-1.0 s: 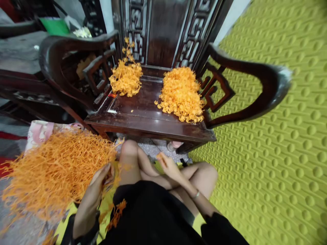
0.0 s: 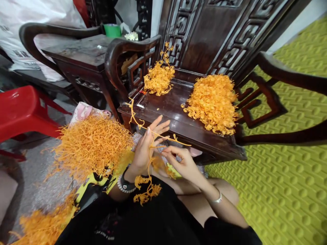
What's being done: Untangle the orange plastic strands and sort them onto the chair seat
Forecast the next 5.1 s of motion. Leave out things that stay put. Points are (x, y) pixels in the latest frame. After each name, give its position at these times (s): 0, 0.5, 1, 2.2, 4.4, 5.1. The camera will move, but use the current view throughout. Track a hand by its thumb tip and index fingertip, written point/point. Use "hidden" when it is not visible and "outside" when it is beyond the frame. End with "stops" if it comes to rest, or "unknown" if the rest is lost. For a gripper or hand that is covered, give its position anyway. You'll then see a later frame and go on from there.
branched orange plastic strand: (151, 150) (143, 167) (157, 163) (167, 175) hidden (160, 179)
handful of orange plastic florets: hidden hidden hidden hidden (218, 138) (196, 163)
left hand: (149, 125)/(160, 117) (134, 128)/(143, 120) (148, 150)/(153, 150) (178, 166)/(176, 173) unknown
right hand: (163, 154)/(160, 152) (155, 172)/(158, 165) (198, 177)/(178, 148) (168, 154)/(178, 144) (232, 110)/(227, 130) (180, 154)/(192, 169)

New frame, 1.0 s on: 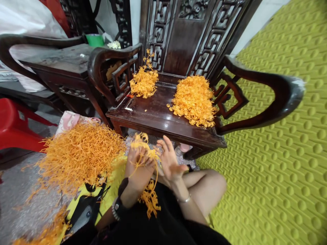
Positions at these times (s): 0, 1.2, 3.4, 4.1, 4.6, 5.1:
branched orange plastic strand: (147, 160) (158, 171) hidden (149, 172) (139, 184) (154, 175)
handful of orange plastic florets: hidden hidden (197, 129) (179, 153) (185, 169) (235, 158)
left hand: (138, 149)/(142, 148) (167, 161)/(167, 168) unknown
right hand: (182, 164)/(164, 143) (157, 150)/(166, 140) (203, 104)/(203, 121) (165, 147)/(177, 159) (167, 168)/(185, 179) (229, 130)/(229, 152)

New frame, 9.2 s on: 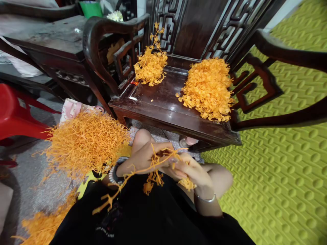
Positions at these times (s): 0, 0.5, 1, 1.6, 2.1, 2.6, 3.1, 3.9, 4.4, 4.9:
branched orange plastic strand: (151, 169) (149, 164) (149, 162) (185, 154) (168, 160) (166, 158) (127, 146) (104, 159) (82, 172) (118, 166)
handful of orange plastic florets: (187, 183) (188, 180) (210, 109) hidden hidden hidden hidden hidden hidden hidden
small cluster of orange plastic florets: hidden hidden hidden (200, 127) (266, 139) (209, 142) (235, 108) hidden hidden hidden
left hand: (178, 166)/(173, 169) (166, 152)/(160, 162) (168, 145)/(161, 154) (202, 138)/(197, 144) (177, 140)/(165, 157) (188, 145)/(175, 164) (132, 132)/(129, 145) unknown
right hand: (172, 161)/(185, 176) (182, 151)/(192, 173) (198, 105)/(210, 112) (211, 112)/(203, 121) (299, 116)/(266, 142) (188, 130)/(194, 151) (224, 99)/(232, 113) unknown

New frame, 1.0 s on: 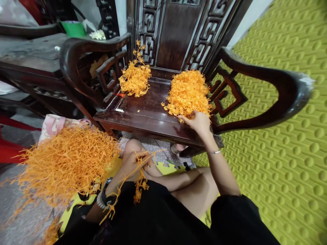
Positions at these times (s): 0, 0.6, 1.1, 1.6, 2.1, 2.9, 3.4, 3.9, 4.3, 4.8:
branched orange plastic strand: (135, 176) (170, 164) (153, 173) (149, 172) (111, 161) (84, 181) (56, 200) (101, 186) (124, 178) (143, 171)
small cluster of orange plastic florets: hidden (181, 135) (235, 143) (187, 151) (210, 114) hidden hidden hidden hidden hidden
left hand: (153, 156)/(148, 166) (184, 145)/(181, 151) (160, 151)/(150, 169) (169, 155)/(159, 176) (115, 146)/(113, 160) unknown
right hand: (180, 112)/(191, 118) (188, 121)/(183, 129) (253, 122)/(236, 145) (167, 141)/(176, 160) (201, 106)/(209, 118) unknown

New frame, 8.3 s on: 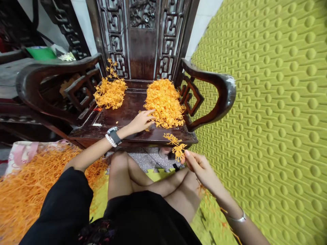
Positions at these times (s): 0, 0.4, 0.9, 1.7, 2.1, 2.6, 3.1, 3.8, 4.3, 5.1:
branched orange plastic strand: (181, 153) (174, 152) (220, 179) (186, 159) (184, 150) (187, 173) (181, 189) (201, 168) (189, 170) (198, 175)
left hand: (155, 121)/(157, 120) (170, 156)/(169, 153) unknown
right hand: (185, 150)/(186, 165) (176, 155)/(179, 162) (224, 186)/(222, 192) (191, 160)/(195, 169) (189, 151)/(193, 162) (186, 174)/(192, 180) (194, 192)/(202, 205) (202, 171)/(206, 184) (190, 174)/(194, 183) (203, 180)/(202, 185)

